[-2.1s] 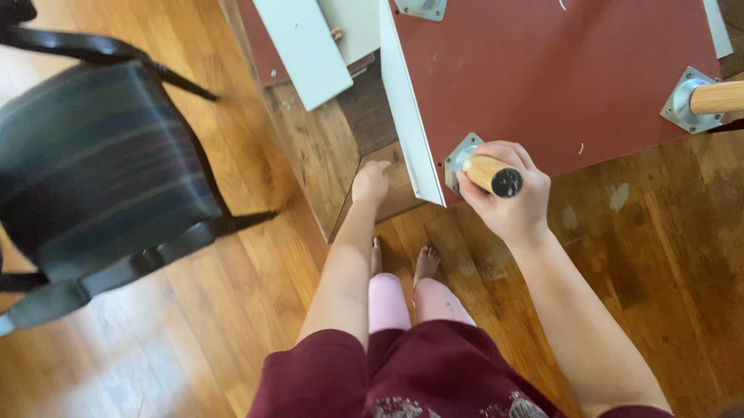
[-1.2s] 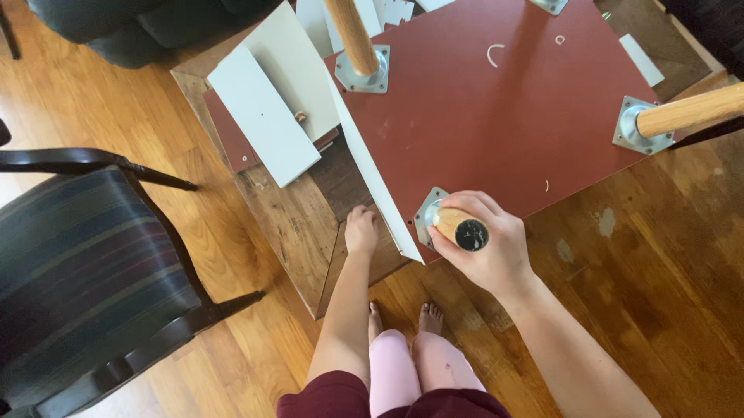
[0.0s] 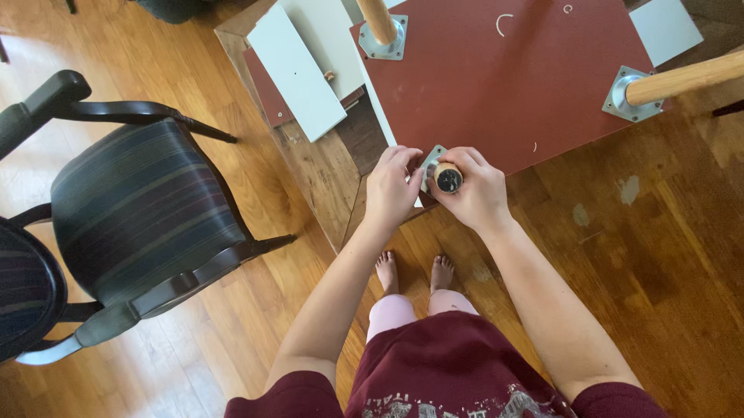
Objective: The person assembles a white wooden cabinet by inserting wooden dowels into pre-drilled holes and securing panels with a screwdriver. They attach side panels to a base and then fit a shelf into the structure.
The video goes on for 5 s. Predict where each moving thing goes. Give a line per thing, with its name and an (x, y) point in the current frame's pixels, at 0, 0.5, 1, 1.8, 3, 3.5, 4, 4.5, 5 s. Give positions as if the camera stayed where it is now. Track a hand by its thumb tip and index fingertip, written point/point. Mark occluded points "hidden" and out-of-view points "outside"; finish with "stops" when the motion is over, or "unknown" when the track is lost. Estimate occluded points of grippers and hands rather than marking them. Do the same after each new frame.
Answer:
red-brown base panel with four wooden legs: (506, 64) (508, 67) (508, 69) (501, 80) stops
black-handled screwdriver: hidden hidden hidden (495, 145) (426, 158) (411, 161) (411, 159) stops
left hand: (421, 173)/(418, 160) (407, 183)/(414, 175) (422, 176)/(424, 155) (419, 173)/(421, 165) (420, 173)/(416, 163) (447, 199)/(406, 162) (430, 201)/(402, 162) (428, 202)/(403, 162) (430, 201)/(396, 166)
right hand: (431, 177)/(443, 160) (431, 178)/(445, 160) (430, 178)/(445, 161) (494, 148)/(474, 122) (439, 160)/(416, 168) (410, 167)/(418, 157) (413, 166)/(414, 159) (423, 163)/(425, 144) (409, 165)/(421, 151)

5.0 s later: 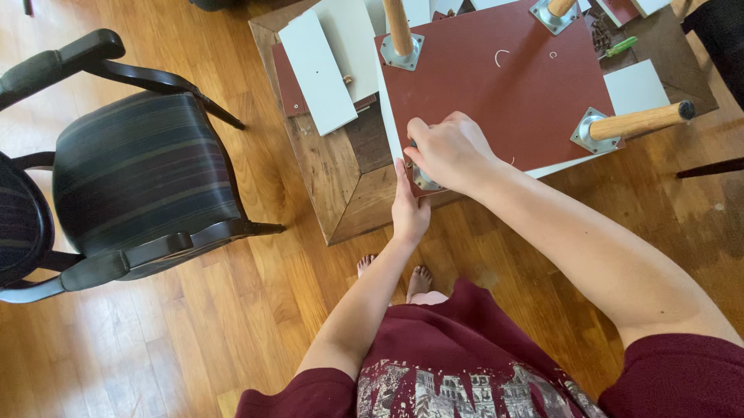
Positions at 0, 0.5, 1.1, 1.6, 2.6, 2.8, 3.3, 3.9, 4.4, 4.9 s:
right hand: (409, 153)/(422, 142) (410, 158)/(428, 153) (400, 151)/(417, 141) (410, 149)/(421, 141) (399, 155)/(419, 145) (407, 160)/(404, 149) (403, 156)/(402, 147) (407, 160)/(409, 148) (415, 161)/(409, 140) (408, 161)/(405, 154)

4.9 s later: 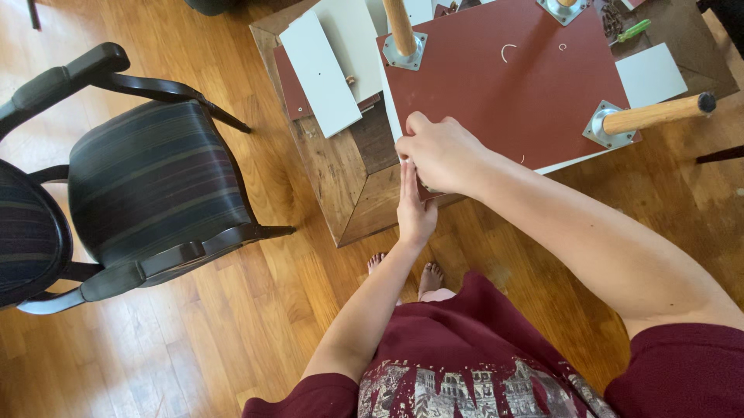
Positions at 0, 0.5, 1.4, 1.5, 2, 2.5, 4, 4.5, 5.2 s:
right hand: (414, 165)/(411, 158) (421, 172)/(408, 142) (409, 162)/(437, 165) (413, 160)/(417, 154) (415, 160)/(422, 158) (421, 163)/(420, 153) (421, 159)/(416, 156) (427, 169)/(437, 173) (423, 171)/(431, 172)

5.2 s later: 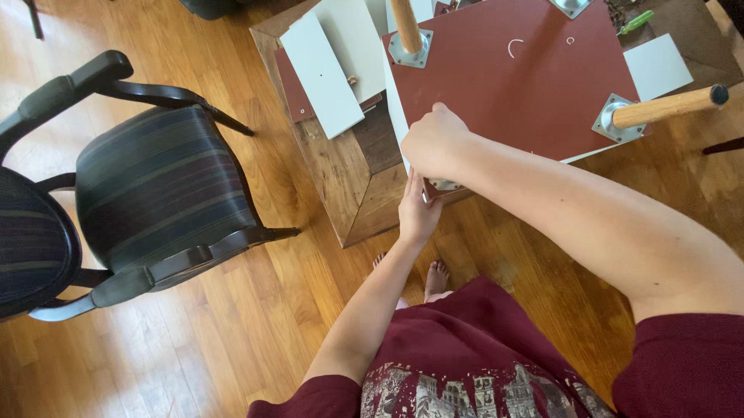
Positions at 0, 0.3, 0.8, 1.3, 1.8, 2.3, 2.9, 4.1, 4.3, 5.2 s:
black-handled screwdriver: hidden hidden hidden hidden hidden hidden (477, 142) (496, 137) (477, 117) (403, 35)
left hand: (437, 198)/(419, 157) (437, 198)/(418, 157) (440, 199)/(416, 156) (443, 198)/(430, 175) (438, 201)/(420, 163) (439, 200)/(426, 171) (435, 205)/(409, 164) (368, 151)/(368, 147) (360, 104)/(360, 100) (394, 76)/(385, 33)
right hand: (428, 165)/(435, 165) (436, 162)/(434, 157) (438, 157)/(442, 158) (440, 179)/(437, 171) (431, 166)/(433, 155) (429, 172)/(429, 161) (469, 191)/(464, 159) (494, 153)/(502, 134) (479, 121)/(483, 107) (408, 40)/(411, 22)

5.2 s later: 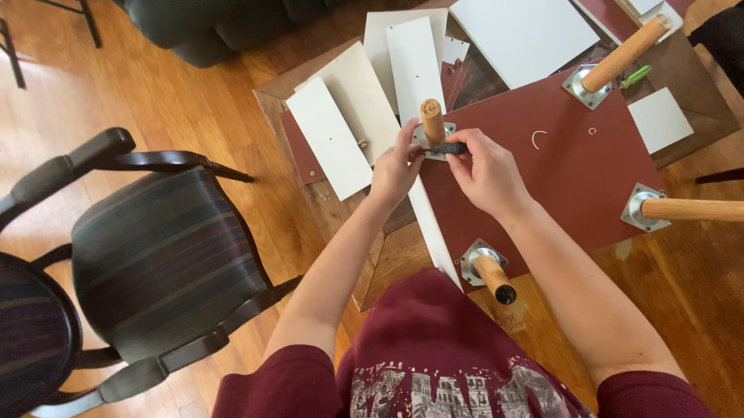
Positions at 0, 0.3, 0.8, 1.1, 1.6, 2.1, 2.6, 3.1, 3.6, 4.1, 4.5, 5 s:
black-handled screwdriver: (444, 149) (433, 146) (425, 148) (411, 141) (414, 144) hidden hidden hidden hidden hidden hidden hidden
left hand: (420, 157)/(414, 121) (414, 159)/(397, 127) (415, 159)/(398, 125) (419, 158)/(412, 142) stops
right hand: (448, 154)/(452, 139) (438, 151)/(440, 135) (433, 154)/(433, 140) (410, 148)/(424, 136) (420, 139)/(424, 129) (416, 147)/(422, 134) (416, 145)/(421, 132) (410, 145)/(417, 134) (406, 148)/(427, 138) (405, 151)/(427, 140) (411, 152)/(421, 137) (412, 152)/(423, 141)

